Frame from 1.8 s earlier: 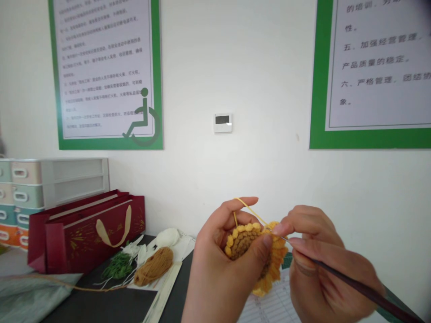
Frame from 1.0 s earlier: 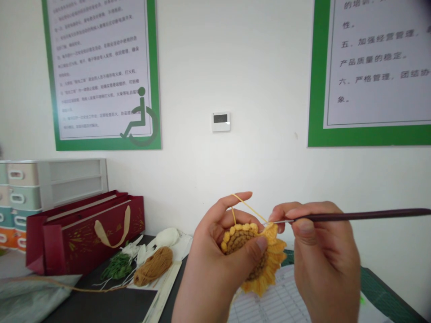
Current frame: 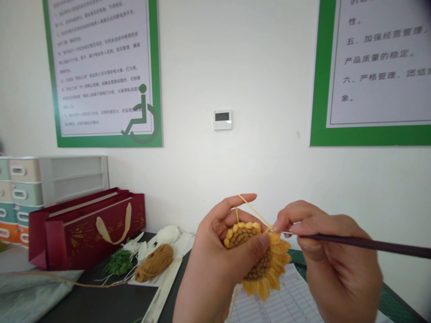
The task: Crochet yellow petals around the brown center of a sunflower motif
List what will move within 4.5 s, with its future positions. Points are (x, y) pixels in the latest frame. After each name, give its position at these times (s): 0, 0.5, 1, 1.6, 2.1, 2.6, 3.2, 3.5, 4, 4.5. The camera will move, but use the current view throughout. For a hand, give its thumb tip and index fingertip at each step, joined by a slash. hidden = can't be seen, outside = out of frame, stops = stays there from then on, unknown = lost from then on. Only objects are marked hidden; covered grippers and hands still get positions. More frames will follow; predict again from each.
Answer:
crocheted yellow and brown sunflower: (257, 257) (257, 253) (257, 255) (257, 257) (247, 250) (251, 252) (267, 266) (265, 267) (253, 254) (257, 254)
dark-handled crochet hook: (350, 241) (351, 267) (345, 273) (305, 266) (352, 232) (307, 217) (347, 263) (327, 217) (293, 209) (301, 213)
left hand: (276, 231)/(256, 198) (277, 228)/(255, 196) (288, 232)/(257, 193) (286, 224)/(252, 192) (270, 224)/(245, 187) (279, 228)/(251, 189) (289, 241)/(268, 197) (286, 253)/(268, 196) (281, 235)/(259, 195) (284, 233)/(239, 180)
right hand: (295, 234)/(291, 237) (290, 247)/(286, 246) (288, 247)/(286, 243) (275, 236)/(277, 242) (289, 224)/(282, 226) (286, 220)/(279, 221) (295, 237)/(298, 239) (319, 223)/(306, 231) (286, 206)/(284, 230) (290, 214)/(283, 226)

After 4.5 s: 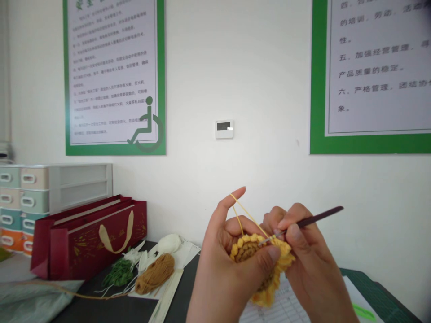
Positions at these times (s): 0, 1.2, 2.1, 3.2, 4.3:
crocheted yellow and brown sunflower: (260, 265) (255, 264) (253, 263) (254, 262) (251, 256)
dark-handled crochet hook: (301, 224) (329, 238) (309, 219) (351, 279) (331, 279)
left hand: (286, 244)/(242, 191) (279, 242)/(246, 191) (280, 248)/(255, 203) (277, 243)/(254, 207) (269, 227)/(238, 188)
right hand: (290, 225)/(285, 236) (287, 230)/(286, 239) (296, 223)/(285, 229) (285, 252)/(279, 256) (280, 240)/(274, 243)

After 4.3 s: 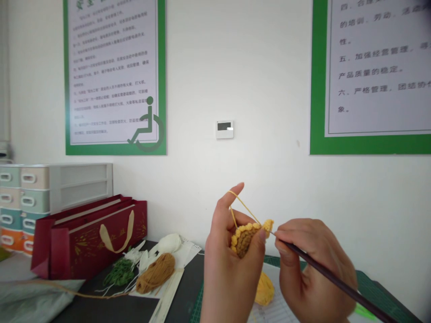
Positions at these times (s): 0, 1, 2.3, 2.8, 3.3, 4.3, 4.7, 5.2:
crocheted yellow and brown sunflower: (253, 254) (253, 259) (257, 261) (257, 262) (268, 275) (262, 268) (259, 263) (268, 279)
dark-handled crochet hook: (330, 275) (355, 235) (299, 221) (309, 233) (322, 282) (299, 231) (340, 252) (321, 226)
left hand: (269, 226)/(239, 188) (276, 232)/(250, 194) (277, 239)/(244, 192) (280, 240)/(230, 182) (289, 245)/(253, 195) (293, 255)/(245, 190) (285, 238)/(238, 189) (300, 271)/(270, 201)
right hand: (280, 239)/(274, 241) (301, 230)/(293, 237) (288, 214)/(290, 236) (289, 230)/(289, 239) (282, 248)/(291, 255) (289, 219)/(294, 247) (284, 237)/(286, 240) (317, 221)/(311, 238)

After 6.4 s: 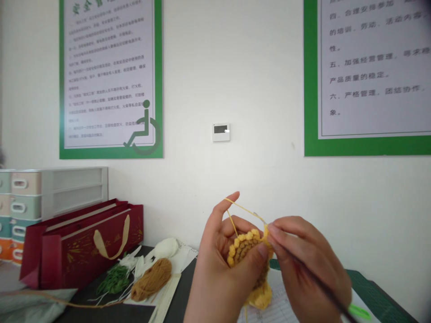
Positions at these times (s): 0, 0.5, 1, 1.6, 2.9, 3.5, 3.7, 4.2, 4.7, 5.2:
crocheted yellow and brown sunflower: (252, 263) (258, 270) (253, 267) (256, 267) (251, 266) (258, 271) (259, 269) (266, 268) (266, 281) (259, 280)
dark-handled crochet hook: (310, 274) (304, 219) (335, 226) (315, 281) (303, 231) (312, 233) (314, 233) (308, 271) (321, 236) (303, 226)
left hand: (276, 240)/(239, 196) (278, 250)/(253, 203) (273, 246)/(251, 207) (273, 239)/(249, 200) (273, 237)/(250, 195) (255, 221)/(247, 194) (255, 219)/(245, 192) (281, 234)/(255, 200) (287, 264)/(269, 205) (294, 271)/(268, 206)
right hand: (274, 242)/(268, 238) (294, 222)/(286, 228) (298, 233)/(290, 237) (271, 250)/(271, 249) (283, 234)/(276, 234) (283, 233)/(277, 234) (287, 231)/(282, 233) (284, 243)/(276, 246) (318, 241)/(305, 246) (306, 223)/(297, 242)

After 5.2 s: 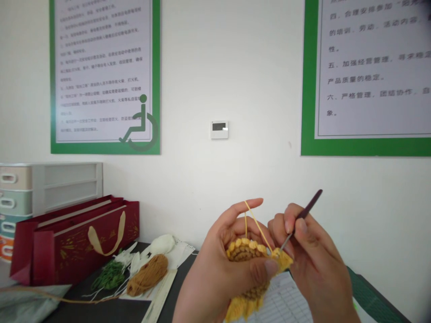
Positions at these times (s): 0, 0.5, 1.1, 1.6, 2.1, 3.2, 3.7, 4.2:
crocheted yellow and brown sunflower: (255, 273) (253, 269) (258, 279) (252, 268) (255, 266) (253, 268) (252, 266) (257, 261)
dark-handled crochet hook: (298, 222) (298, 220) (301, 224) (287, 220) (306, 218) (342, 230) (342, 257) (315, 284)
left hand: (288, 264)/(264, 203) (296, 250)/(255, 197) (297, 297)/(265, 198) (290, 254)/(245, 193) (279, 241)/(239, 188) (271, 246)/(250, 206) (272, 240)/(248, 204) (270, 233)/(248, 201)
right hand: (300, 219)/(292, 237) (298, 216)/(288, 233) (301, 223)/(291, 241) (282, 214)/(281, 240) (286, 221)/(276, 226) (300, 237)/(291, 241) (287, 246)/(282, 248) (281, 254)/(274, 256)

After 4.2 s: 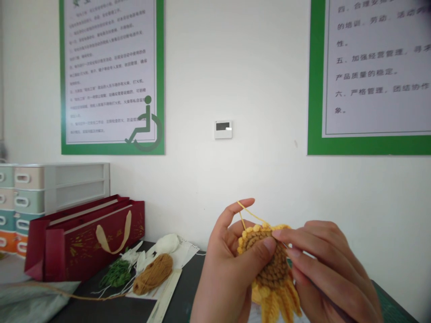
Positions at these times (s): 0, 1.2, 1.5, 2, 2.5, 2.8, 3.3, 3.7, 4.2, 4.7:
crocheted yellow and brown sunflower: (266, 265) (268, 267) (266, 267) (267, 266) (270, 266) (268, 265) (265, 263) (257, 252) (253, 257) (253, 259)
dark-handled crochet hook: (330, 292) (357, 238) (360, 235) (362, 267) (330, 291) (332, 286) (328, 281) (305, 274) (347, 230) (335, 222)
left hand: (280, 235)/(254, 202) (275, 241)/(258, 203) (275, 241)/(258, 201) (279, 237)/(257, 201) (286, 240)/(255, 198) (285, 238)/(256, 197) (281, 239)/(253, 197) (276, 225)/(238, 187) (279, 229)/(250, 194) (280, 235)/(257, 199)
right hand: (291, 257)/(284, 260) (327, 235)/(319, 234) (328, 232)/(318, 231) (317, 249)/(311, 248) (303, 263)/(291, 268) (306, 261)/(297, 261) (290, 248)/(295, 259) (279, 241)/(275, 245) (301, 226)/(297, 235) (300, 225)/(294, 237)

